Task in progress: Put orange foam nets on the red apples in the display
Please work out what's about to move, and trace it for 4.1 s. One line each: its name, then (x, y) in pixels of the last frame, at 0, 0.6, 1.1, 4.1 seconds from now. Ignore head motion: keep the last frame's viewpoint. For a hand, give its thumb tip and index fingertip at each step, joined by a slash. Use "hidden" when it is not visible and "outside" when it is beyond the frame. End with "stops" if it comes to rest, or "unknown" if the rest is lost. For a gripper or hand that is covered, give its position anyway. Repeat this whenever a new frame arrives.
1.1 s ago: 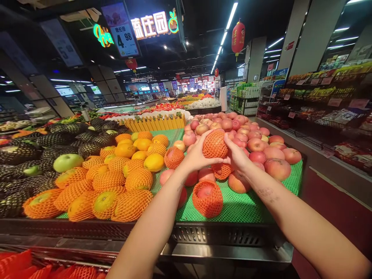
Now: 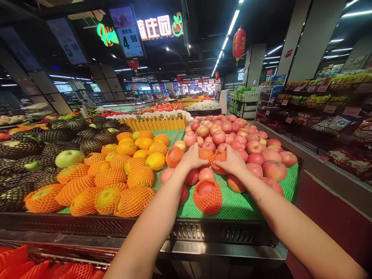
red apple in orange foam net: (205, 155) (206, 152) (208, 157) (187, 167)
red apple in orange foam net: (220, 162) (220, 162) (218, 164) (206, 175)
left hand: (209, 163)/(202, 147) (213, 159)/(202, 152) (209, 164)/(209, 150) outside/(32, 208)
right hand: (214, 162)/(224, 150) (216, 175)/(224, 153) (222, 178)/(217, 156) (197, 178)/(189, 168)

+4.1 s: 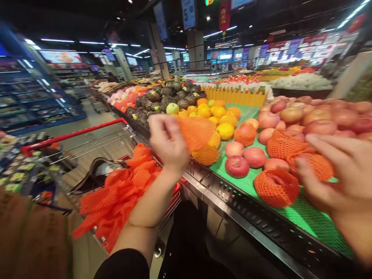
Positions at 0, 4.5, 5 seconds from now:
orange foam net: (195, 133) (330, 135) (354, 134)
red apple: (254, 157) hidden (333, 136)
right hand: (286, 165)/(299, 147) (327, 136)/(319, 133) (351, 139)/(353, 136)

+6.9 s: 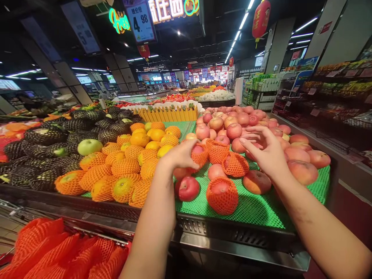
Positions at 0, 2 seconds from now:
left hand: (197, 168)/(201, 147) (57, 201)/(41, 195)

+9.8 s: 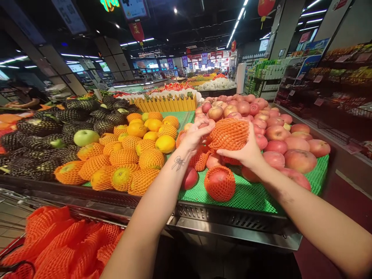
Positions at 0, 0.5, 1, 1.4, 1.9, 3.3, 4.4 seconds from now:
orange foam net: (229, 135) (220, 131) (226, 131) (199, 117) (180, 151) (176, 156) (176, 156)
orange foam net: hidden hidden hidden hidden hidden outside (245, 121)
red apple: hidden (219, 131) (224, 131) (195, 117) (180, 151) (176, 156) (176, 156)
right hand: (215, 153)/(232, 122) (228, 133)/(220, 131) (235, 127)/(231, 125) (231, 131)/(231, 135) (241, 127)/(241, 134) (229, 138)/(229, 145) (240, 126)/(239, 133)

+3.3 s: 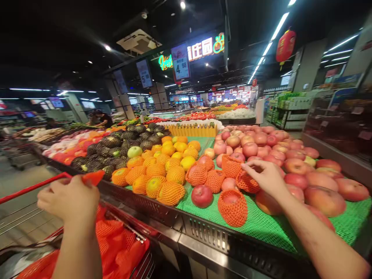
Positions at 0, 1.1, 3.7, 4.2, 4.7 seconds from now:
orange foam net: (92, 178) (256, 152) (259, 166) (264, 164) (244, 156)
red apple: hidden hidden (237, 152) (251, 159) (242, 157)
left hand: (96, 175)/(93, 172) (249, 154)/(251, 157) (247, 157)/(232, 147) (251, 168)/(257, 155) (243, 152)/(239, 149)
right hand: (242, 165)/(242, 170) (251, 156)/(251, 161) (256, 166)/(257, 162) (259, 167)/(257, 158) (266, 160)/(262, 153)

